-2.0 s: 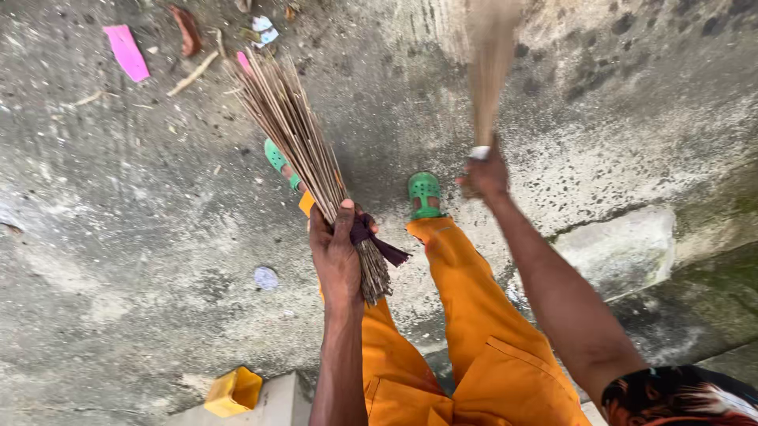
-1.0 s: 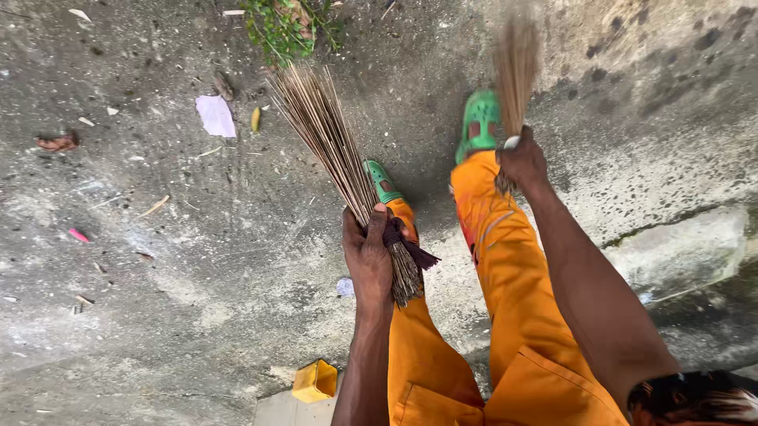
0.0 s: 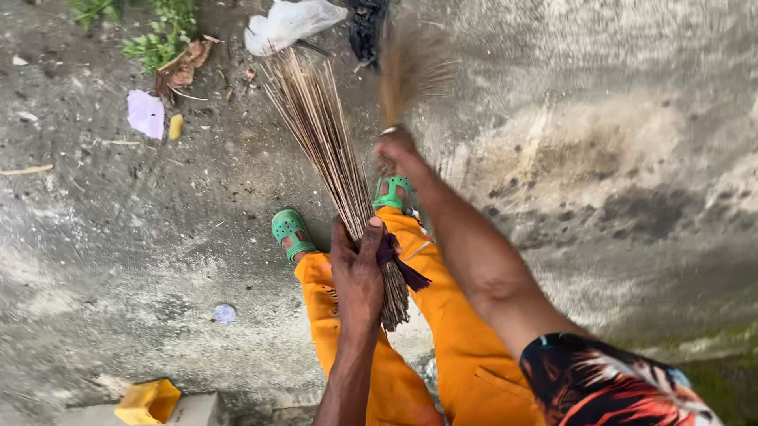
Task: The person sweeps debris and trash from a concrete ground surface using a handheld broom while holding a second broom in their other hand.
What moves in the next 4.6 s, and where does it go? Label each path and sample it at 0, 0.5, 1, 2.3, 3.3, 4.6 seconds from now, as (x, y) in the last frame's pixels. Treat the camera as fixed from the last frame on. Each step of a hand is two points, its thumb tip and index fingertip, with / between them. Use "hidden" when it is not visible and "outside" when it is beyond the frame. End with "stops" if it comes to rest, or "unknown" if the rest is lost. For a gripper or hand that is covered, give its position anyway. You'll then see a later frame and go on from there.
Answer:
stick broom with purple tie: (346, 189) (286, 137) outside outside hidden hidden
stick broom with white band: (399, 95) (422, 77) outside outside outside hidden
white plastic bag: (290, 24) outside outside stops
small black plastic bag: (366, 28) outside outside stops
dry brown leaf: (184, 66) (105, 110) (152, 112) stops
left hand: (373, 220)/(368, 224) (323, 173)/(322, 169) outside outside unknown
right hand: (374, 142)/(380, 136) (436, 161)/(449, 121) (283, 64)/(285, 56) outside outside unknown

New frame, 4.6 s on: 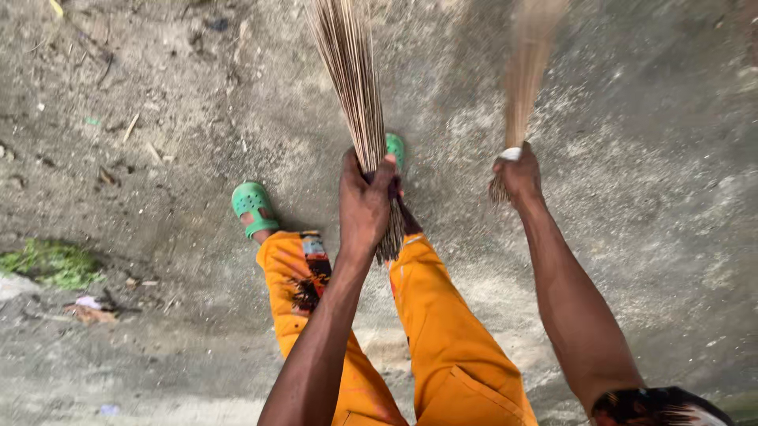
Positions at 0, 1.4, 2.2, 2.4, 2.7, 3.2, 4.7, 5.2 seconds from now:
stick broom with purple tie: (365, 124) outside outside outside hidden outside (118, 204) (120, 248)
stick broom with white band: (520, 101) outside outside outside outside outside (248, 74) outside
left hand: (389, 156)/(380, 153) outside outside outside unknown
right hand: (494, 163)/(501, 149) outside outside outside outside outside (264, 104)/(268, 112) (287, 47)/(290, 38)

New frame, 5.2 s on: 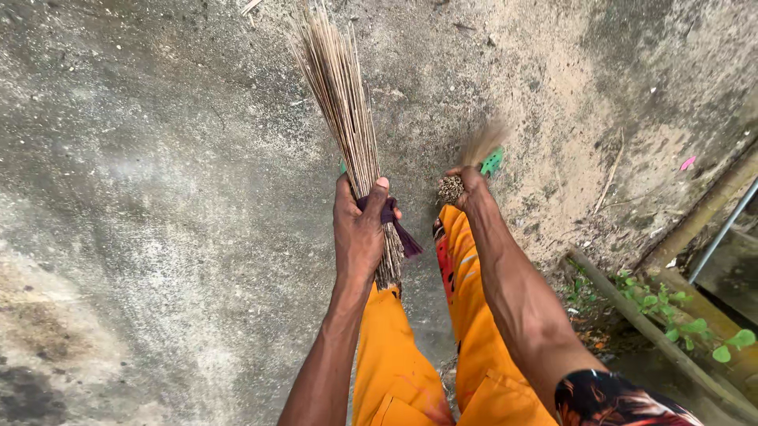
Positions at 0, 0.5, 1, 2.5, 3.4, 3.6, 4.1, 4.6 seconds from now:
stick broom with purple tie: (359, 151) (304, 197) (248, 211) (44, 127) outside outside outside outside
stick broom with white band: (474, 157) (358, 199) outside outside outside (148, 177) outside outside
left hand: (384, 181)/(374, 179) (326, 220)/(324, 211) (273, 234)/(279, 225) (50, 126)/(88, 131) outside outside outside outside
right hand: (447, 168)/(448, 164) (380, 221)/(376, 194) (446, 47)/(455, 5) outside (68, 25)/(100, 58) (151, 171)/(147, 153) outside outside

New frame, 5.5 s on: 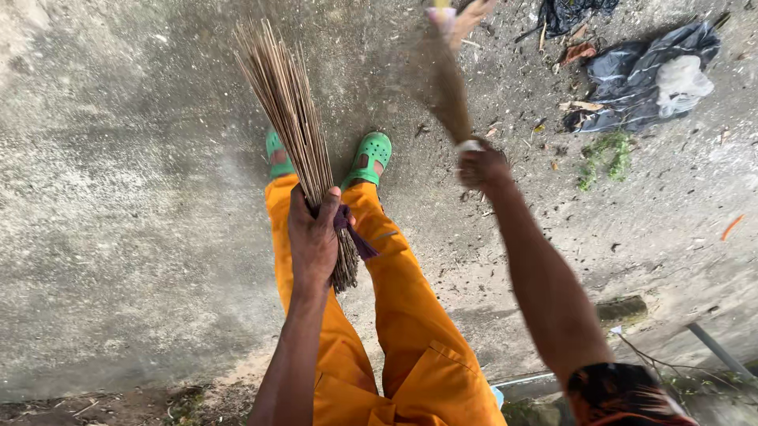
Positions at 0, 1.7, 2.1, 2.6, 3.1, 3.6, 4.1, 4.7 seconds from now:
stick broom with purple tie: (309, 157) outside outside outside outside outside hidden outside
stick broom with white band: (451, 104) (391, 2) outside outside outside outside outside outside
pink and lilac paper scrap: (441, 17) (611, 60) stops
dry brown leaf: (470, 19) (635, 27) stops
small yellow peel: (442, 4) outside stops
left hand: (334, 184)/(325, 183) outside/(114, 10) outside outside outside outside unknown
right hand: (475, 150)/(469, 137) (393, 52)/(396, 59) (290, 37)/(293, 26) outside outside outside outside outside

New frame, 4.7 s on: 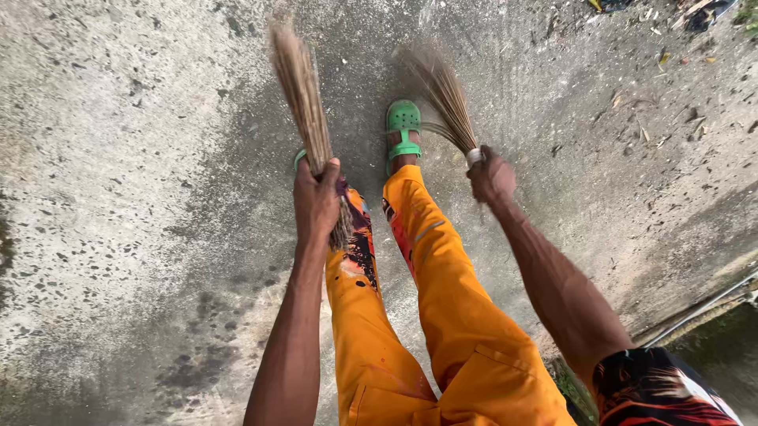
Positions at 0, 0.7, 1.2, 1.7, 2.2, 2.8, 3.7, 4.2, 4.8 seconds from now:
stick broom with purple tie: (315, 136) (295, 114) (245, 114) (26, 190) outside outside outside outside outside
stick broom with white band: (456, 122) (496, 36) outside (146, 162) outside outside outside outside outside
left hand: (335, 159)/(327, 162) (322, 135)/(323, 142) (269, 131)/(279, 139) (57, 203)/(77, 198) outside outside outside outside outside
right hand: (469, 166)/(484, 147) (489, 96)/(494, 78) (446, 62)/(442, 69) (180, 180)/(179, 168) (224, 4)/outside outside outside outside outside

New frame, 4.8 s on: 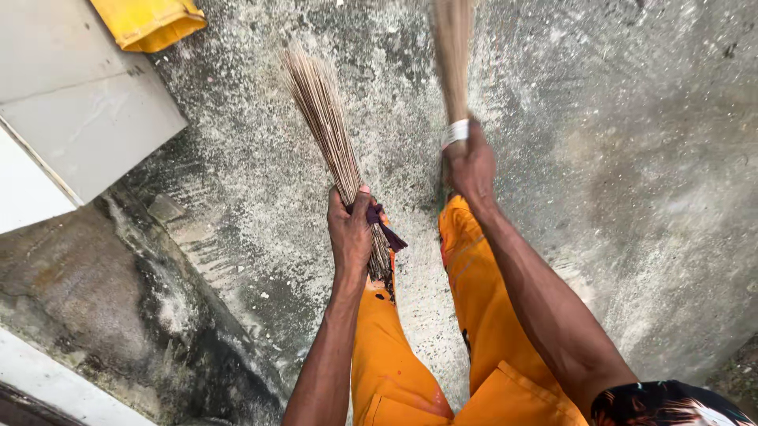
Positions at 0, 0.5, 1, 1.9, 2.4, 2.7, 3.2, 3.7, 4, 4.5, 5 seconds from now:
stick broom with purple tie: (342, 166) (372, 82) (420, 16) outside outside outside outside outside outside outside outside
stick broom with white band: (456, 89) outside outside (368, 18) outside outside outside outside outside outside outside
left hand: (367, 186)/(363, 190) (402, 102)/(395, 110) (454, 34)/(442, 51) outside outside outside outside outside outside outside outside
right hand: (453, 149)/(470, 120) (437, 57)/(446, 30) (456, 19)/outside (395, 43)/(391, 33) outside outside outside outside outside outside outside

